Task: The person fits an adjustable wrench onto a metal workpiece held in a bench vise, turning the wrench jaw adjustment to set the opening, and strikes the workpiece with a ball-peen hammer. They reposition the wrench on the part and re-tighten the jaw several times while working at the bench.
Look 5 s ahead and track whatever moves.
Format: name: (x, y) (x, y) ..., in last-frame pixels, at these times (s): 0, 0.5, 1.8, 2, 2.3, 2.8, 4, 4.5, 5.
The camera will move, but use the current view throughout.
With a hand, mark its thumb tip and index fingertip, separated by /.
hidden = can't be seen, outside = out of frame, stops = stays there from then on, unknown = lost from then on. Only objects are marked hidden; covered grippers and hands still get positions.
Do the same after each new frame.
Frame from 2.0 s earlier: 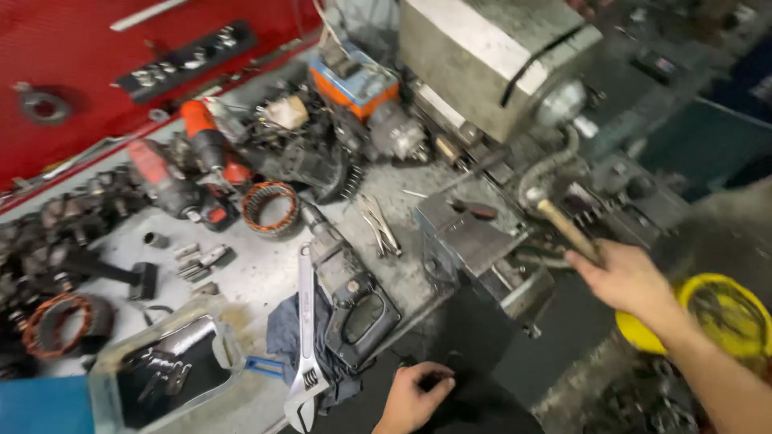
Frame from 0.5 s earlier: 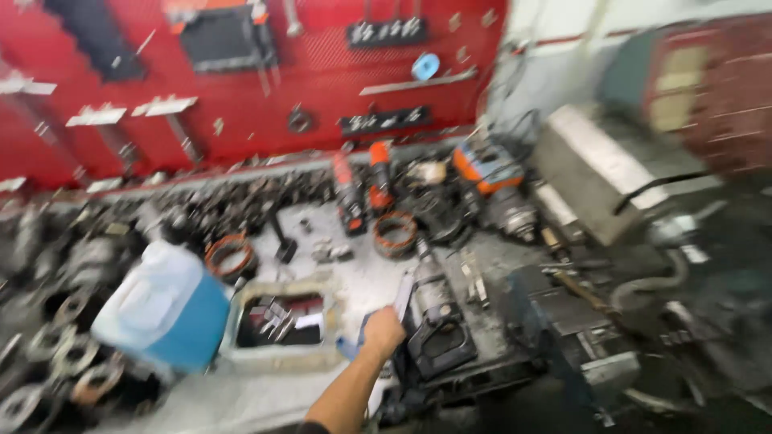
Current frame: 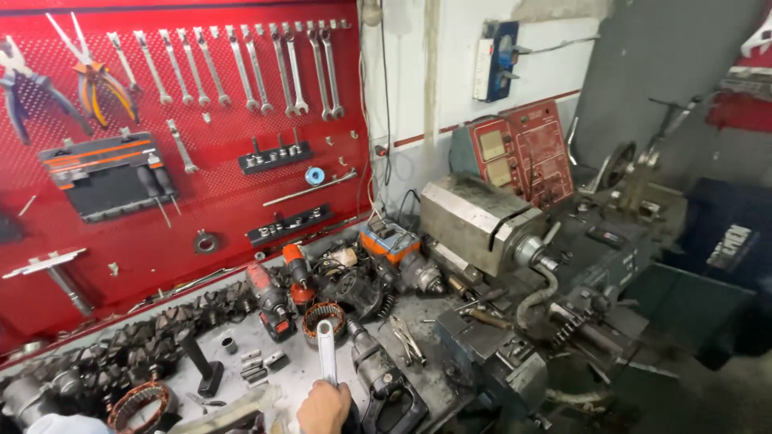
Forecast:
large silver adjustable wrench: (328, 376) (456, 430) outside outside outside outside outside (602, 367) (595, 350)
left hand: (342, 385)/(325, 394) (458, 432)/(455, 420) (549, 407)/(547, 409) (559, 404)/(564, 408) (528, 396)/(578, 402) (531, 394)/(589, 418) (506, 364)/(557, 366) (499, 351)/(537, 340) (502, 354)/(532, 335)

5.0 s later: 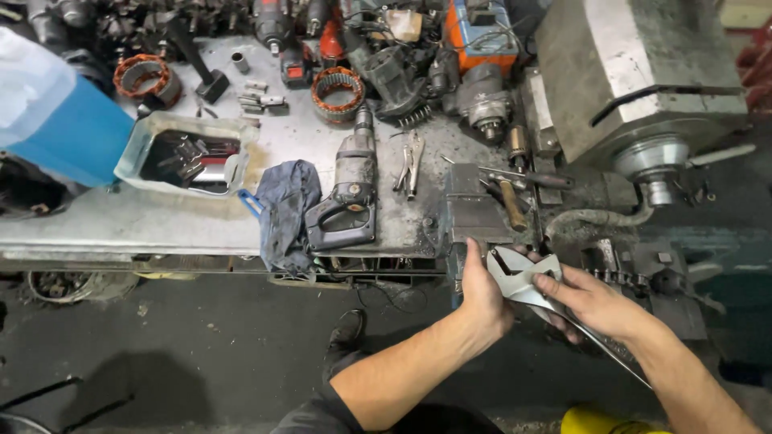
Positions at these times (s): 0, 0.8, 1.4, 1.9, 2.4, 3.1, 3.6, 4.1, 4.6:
large silver adjustable wrench: (569, 317) (578, 306) (589, 311) (583, 287) (576, 279) stops
left hand: (468, 241)/(521, 248) (474, 236)/(525, 241) (473, 230)/(521, 235) (473, 231)/(515, 228) (472, 228)/(512, 226) stops
right hand: (535, 278)/(530, 292) (545, 266)/(544, 291) (547, 269)/(537, 273) (545, 261)/(538, 259) (538, 249)/(535, 263) (532, 241)/(532, 260) (534, 248)/(526, 253) (539, 251)/(534, 259) (541, 245)/(533, 261)

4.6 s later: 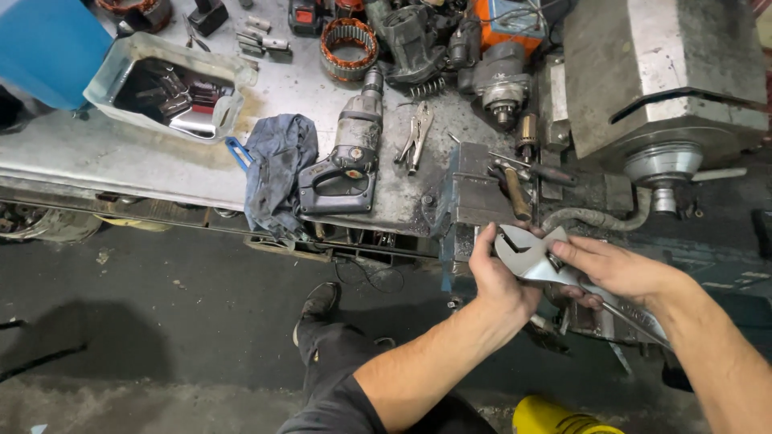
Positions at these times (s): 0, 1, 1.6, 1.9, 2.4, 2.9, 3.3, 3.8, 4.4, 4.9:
large silver adjustable wrench: (584, 286) (571, 334) (548, 334) (551, 337) (478, 324) (432, 325) (422, 322) (417, 324) (419, 326) (398, 319)
left hand: (488, 226)/(521, 227) (496, 218)/(529, 231) (498, 219)/(522, 234) (500, 217)/(525, 233) (499, 213)/(520, 237) (500, 227)/(508, 252) (499, 230)/(505, 255) (498, 233)/(500, 263) (382, 352)/(382, 382) (306, 395)/(339, 370)
right hand: (551, 246)/(538, 262) (551, 261)/(537, 286) (536, 273)/(522, 318) (537, 308)/(518, 310) (466, 356)/(444, 367) (479, 298)/(436, 292) (464, 283)/(437, 278) (475, 285)/(453, 280) (476, 285)/(465, 272) (472, 283)/(457, 266)

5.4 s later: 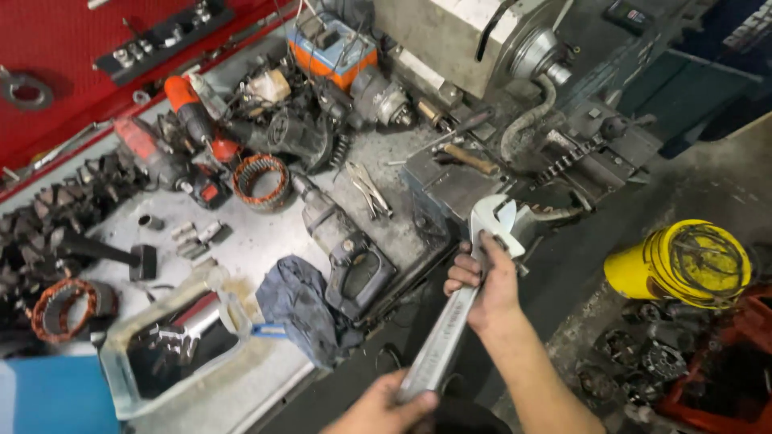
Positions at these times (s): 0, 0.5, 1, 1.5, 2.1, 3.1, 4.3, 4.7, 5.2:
large silver adjustable wrench: (458, 307) (372, 238) (380, 220) (385, 177) (432, 126) (563, 124) (595, 204) (582, 306) (499, 322)
left hand: (434, 402)/(438, 379) (303, 250)/(305, 250) (275, 208)/(292, 210) (282, 135)/(304, 148) (406, 70)/(406, 67) (557, 156)/(550, 115) (517, 217)/(571, 161) (567, 257)/(560, 256) (479, 274)/(484, 227)
right hand: (485, 234)/(471, 251) (461, 215)/(422, 212) (447, 210)/(411, 202) (421, 169)/(412, 148) (437, 175)/(434, 181) (526, 158)/(514, 150) (683, 248)/(695, 227) (625, 401)/(650, 383) (483, 388)/(483, 388)

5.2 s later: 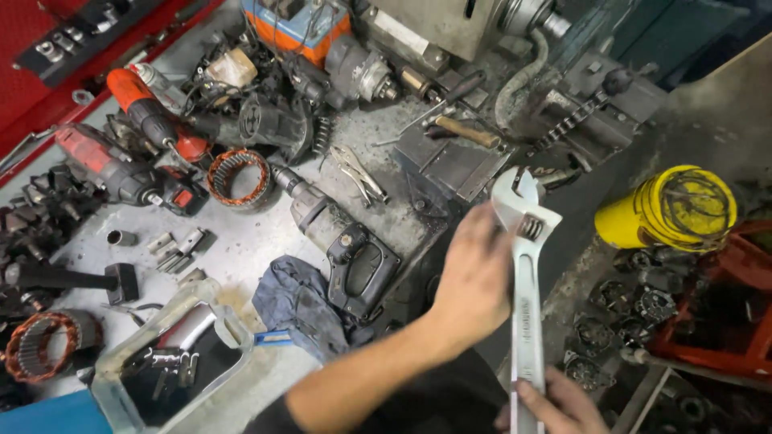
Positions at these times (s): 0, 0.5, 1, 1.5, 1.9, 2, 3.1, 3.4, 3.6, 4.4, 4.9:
large silver adjustable wrench: (526, 307) (464, 300) (404, 245) (387, 181) (384, 137) (390, 128) (456, 76) (461, 80) (471, 70) (587, 83) (615, 93)
left hand: (514, 278)/(517, 225) (456, 353)/(453, 342) (382, 303)/(368, 262) (323, 186)/(327, 160) (327, 121)/(340, 100) (333, 104)/(344, 86) (439, 17)/(444, 13) (462, 24)/(459, 19) (473, 18)/(478, 15) (527, 174)/(516, 84) (536, 180)/(549, 110)
right hand: (519, 383)/(516, 379) (446, 380)/(440, 362) (515, 181)/(498, 142) (499, 209)/(480, 166) (495, 210)/(489, 194) (492, 214)/(489, 197) (494, 201)/(487, 182) (506, 113)/(478, 112) (475, 95)/(446, 99) (551, 110)/(539, 116) (606, 119)/(624, 108)

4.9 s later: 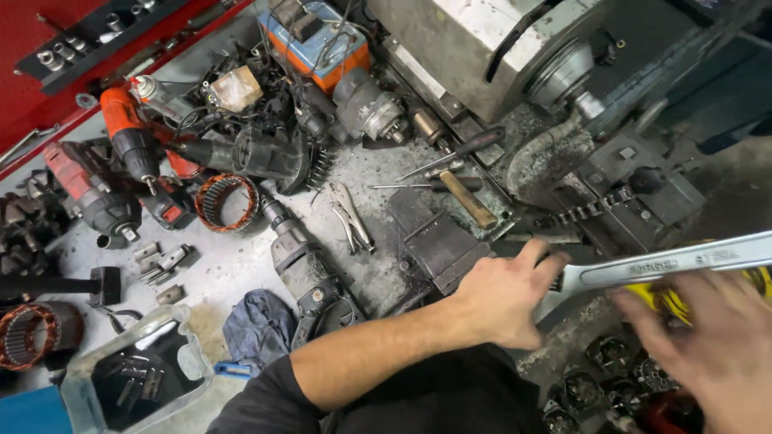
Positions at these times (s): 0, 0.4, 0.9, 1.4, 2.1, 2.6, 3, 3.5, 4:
large silver adjustable wrench: (639, 269) (661, 287) (605, 344) (597, 372) (586, 378) (580, 390) (576, 398) (580, 390) (584, 411)
left hand: (530, 336)/(561, 258) (524, 358)/(556, 251) (483, 321)/(478, 297) (476, 310)/(481, 294) (476, 310)/(481, 296) (477, 312)/(485, 297) stops
right hand: (624, 285)/(650, 271) (538, 309)/(529, 283) (529, 329)/(534, 317) (542, 323)/(531, 321) (541, 321)/(536, 330) (551, 343)/(537, 339) (545, 326)/(535, 344) (546, 326)/(538, 340) (540, 355)/(546, 344)

